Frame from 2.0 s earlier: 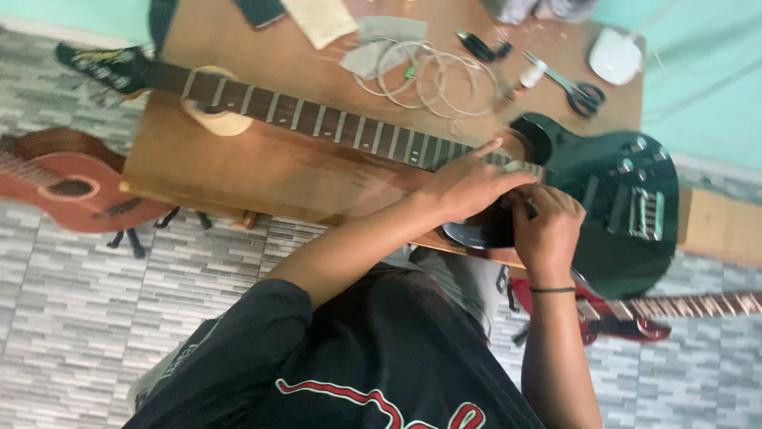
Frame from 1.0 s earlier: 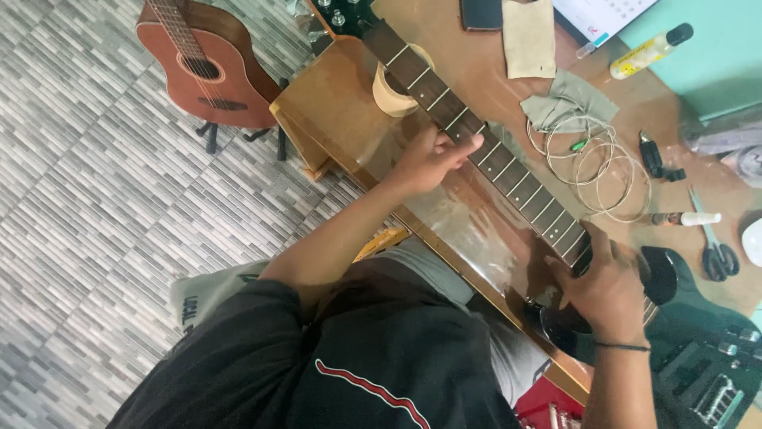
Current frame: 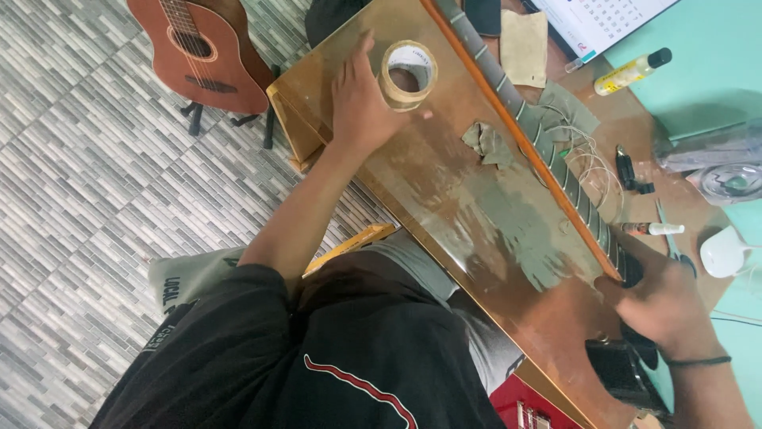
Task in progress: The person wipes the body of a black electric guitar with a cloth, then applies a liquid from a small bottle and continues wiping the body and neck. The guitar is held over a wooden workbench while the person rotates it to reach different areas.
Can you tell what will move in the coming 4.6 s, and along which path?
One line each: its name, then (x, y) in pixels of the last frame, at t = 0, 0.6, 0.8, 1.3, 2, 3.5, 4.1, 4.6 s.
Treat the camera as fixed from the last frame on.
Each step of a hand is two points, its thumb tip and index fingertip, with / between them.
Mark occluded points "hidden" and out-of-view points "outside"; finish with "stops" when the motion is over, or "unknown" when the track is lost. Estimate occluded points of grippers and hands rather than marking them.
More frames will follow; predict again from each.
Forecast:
black electric guitar: (631, 322) (641, 324) (634, 321) (613, 254) (634, 250) (639, 288) (647, 290) (636, 280)
roll of tan tape: (407, 75) (374, 53) stops
left hand: (432, 114)/(371, 35) (457, 100)/(455, 65) (481, 84)/(501, 72) (445, 63)/(455, 77) (441, 62)/(440, 74) (454, 102)/(442, 84) (506, 188)/(481, 183) (557, 260)/(604, 208)
right hand: (608, 282)/(615, 230) (588, 282)/(578, 238) (576, 271)/(563, 234) (546, 232)/(545, 231) (676, 265)/(646, 206) (631, 285)/(702, 268) (625, 298)/(694, 284) (639, 298)/(703, 273)

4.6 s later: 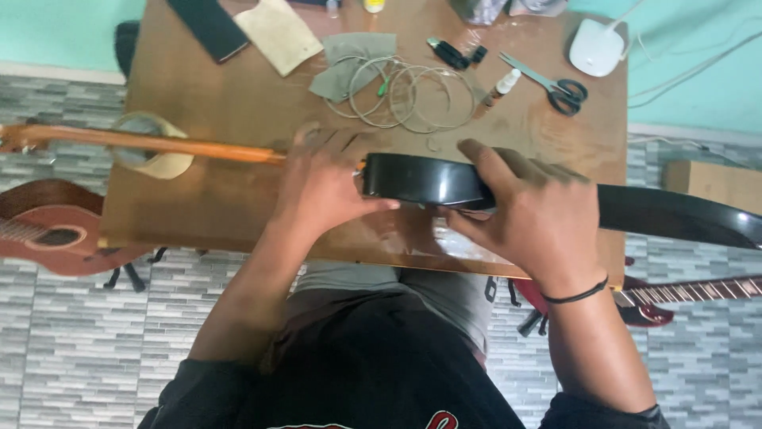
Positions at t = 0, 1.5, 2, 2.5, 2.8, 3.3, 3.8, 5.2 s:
black electric guitar: (446, 185) (440, 174) (485, 166) (488, 168) (490, 169) (486, 171) (490, 165) (484, 161)
small spray bottle with white top: (501, 88) (545, 15) (657, 311) (576, 271) (586, 267) (617, 271) (710, 308) outside
left hand: (395, 208)/(384, 142) (364, 153)/(360, 157) (371, 165)/(352, 141) (353, 162)/(350, 161) (356, 167)/(348, 163) (361, 169)/(353, 160) (374, 170)/(356, 148) (365, 166)/(349, 142)
right hand: (448, 204)/(468, 148) (541, 37)/(545, 0) (676, 365)/(649, 302) (572, 283)/(605, 250) (580, 278)/(598, 247) (612, 276)/(631, 253) (711, 316)/(729, 297) outside

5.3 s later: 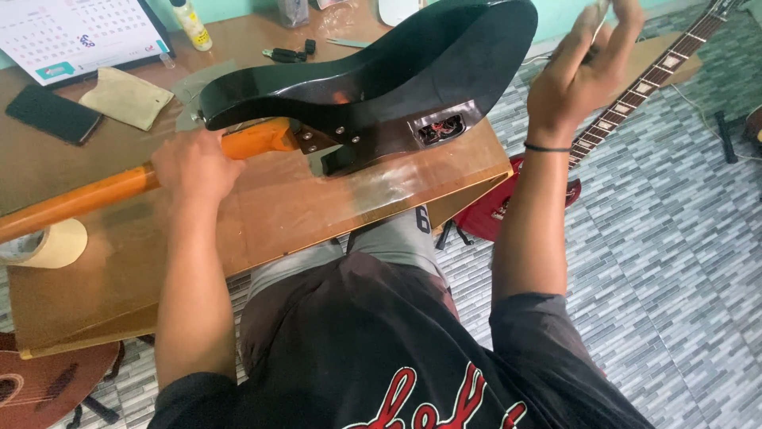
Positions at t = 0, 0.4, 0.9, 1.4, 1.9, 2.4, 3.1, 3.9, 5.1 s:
black electric guitar: (339, 113) (333, 107) (307, 122) (304, 129) (301, 124) (308, 120) (336, 109) (339, 107) (339, 103)
small spray bottle with white top: (599, 26) (463, 48) (211, 99) (222, 70) (236, 71) (229, 77) (10, 210) (103, 184) (158, 174)
left hand: (236, 162)/(224, 144) (245, 155)/(226, 130) (235, 155)/(225, 151) (208, 159)/(168, 129) outside outside outside outside outside
right hand: (597, 15)/outside (443, 50)/(446, 28) (214, 135)/(206, 90) (245, 119)/(219, 55) (257, 115)/(234, 56) (245, 120)/(214, 58) outside (86, 189)/(66, 177) (148, 186)/(139, 166)

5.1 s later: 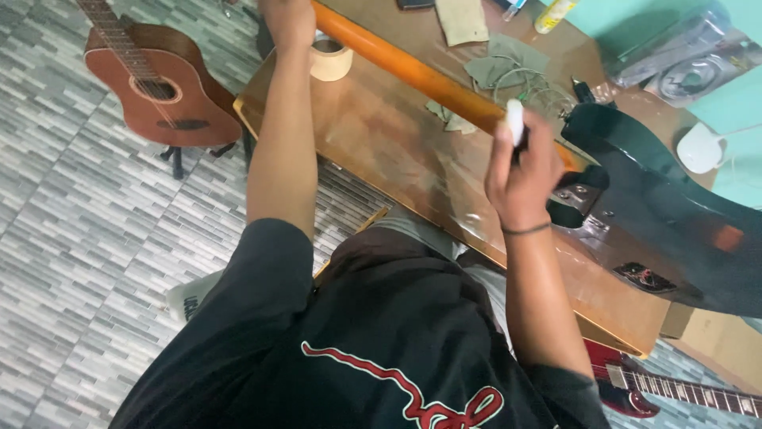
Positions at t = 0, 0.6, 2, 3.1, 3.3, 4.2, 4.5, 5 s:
black electric guitar: (613, 185) (611, 198) (608, 195) (609, 193) (595, 187) (593, 198) (590, 195) (660, 218)
small spray bottle with white top: (516, 126) (453, 62) stops
small crumpled grey-beige cloth: (451, 117) (451, 117) (451, 117) (725, 156) (620, 132) (666, 177) (700, 189) (699, 193)
left hand: outside outside/(289, 0) outside outside outside outside/(293, 1) outside/(294, 3) (613, 192)/(654, 107)
right hand: (506, 129)/(515, 110) (451, 65)/(457, 57) (453, 185)/(459, 154) (735, 175)/(752, 166) (611, 155)/(646, 110) (591, 194)/(682, 158) (617, 198)/(697, 166) (616, 197)/(697, 171)

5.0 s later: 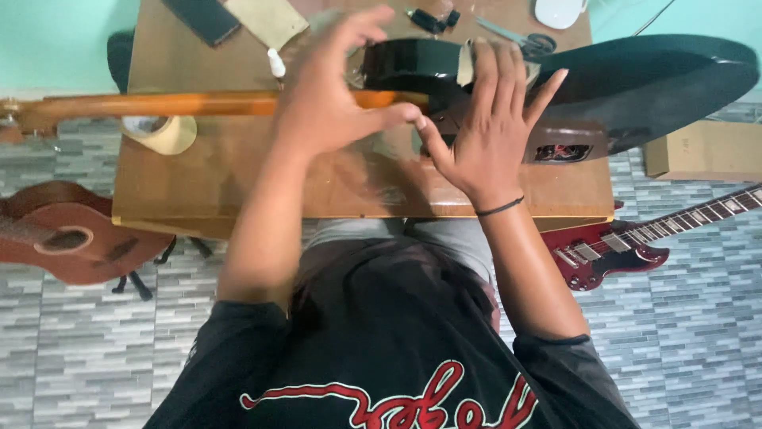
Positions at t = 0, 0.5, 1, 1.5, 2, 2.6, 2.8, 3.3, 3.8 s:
black electric guitar: (470, 107) (493, 106) (505, 95) (494, 83) (504, 77) (568, 58) (587, 56) (598, 67) (625, 70)
small crumpled grey-beige cloth: (482, 66) (443, 69) (560, 66) (588, 51) outside outside (760, 29) outside outside
left hand: (417, 109)/(387, 16) (407, 87)/(409, 41) (424, 79)/(406, 28) (417, 80)/(406, 30) (416, 92)/(391, 40) (637, 62)/(634, 30) (650, 52)/(650, 26) (658, 51)/(649, 26) (670, 52)/(647, 32)
right hand: (417, 113)/(476, 45) (391, 134)/(433, 38) (495, 118)/(570, 49) (511, 111)/(600, 42) outside outside/(751, 35) (715, 76)/(717, 27) (761, 84)/outside (705, 117)/outside

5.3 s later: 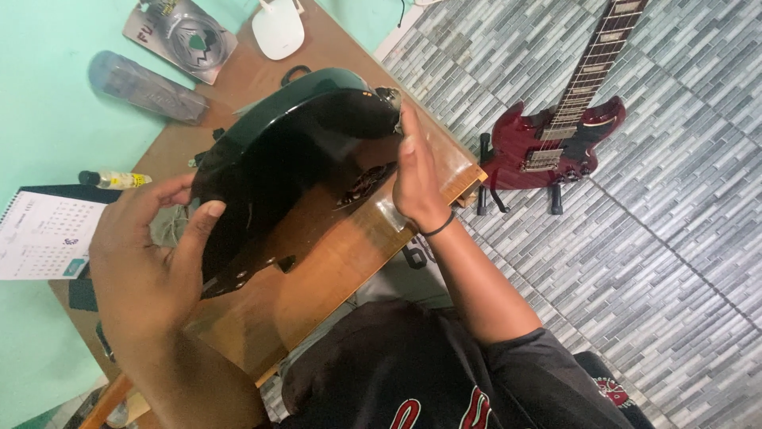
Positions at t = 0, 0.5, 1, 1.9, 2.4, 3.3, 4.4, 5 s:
black electric guitar: (268, 209) (267, 202) (238, 215) (189, 297) (182, 318) (163, 346) (203, 309) (207, 290)
small crumpled grey-beige cloth: (391, 105) (398, 113) (317, 78) (223, 205) (185, 258) hidden hidden hidden
left hand: (215, 202)/(196, 180) (212, 198)/(193, 180) (208, 199)/(190, 179) (145, 344)/(103, 326) (158, 349)/(102, 328) (143, 365)/(47, 359) (139, 355)/(106, 337) (136, 349)/(100, 331)
right hand: (411, 145)/(402, 98) (419, 149)/(402, 114) (293, 202)/(313, 88) (130, 313)/(149, 235) (213, 314)/(191, 253) (93, 406)/(102, 333) (263, 166)/(265, 67) (263, 214)/(249, 120)

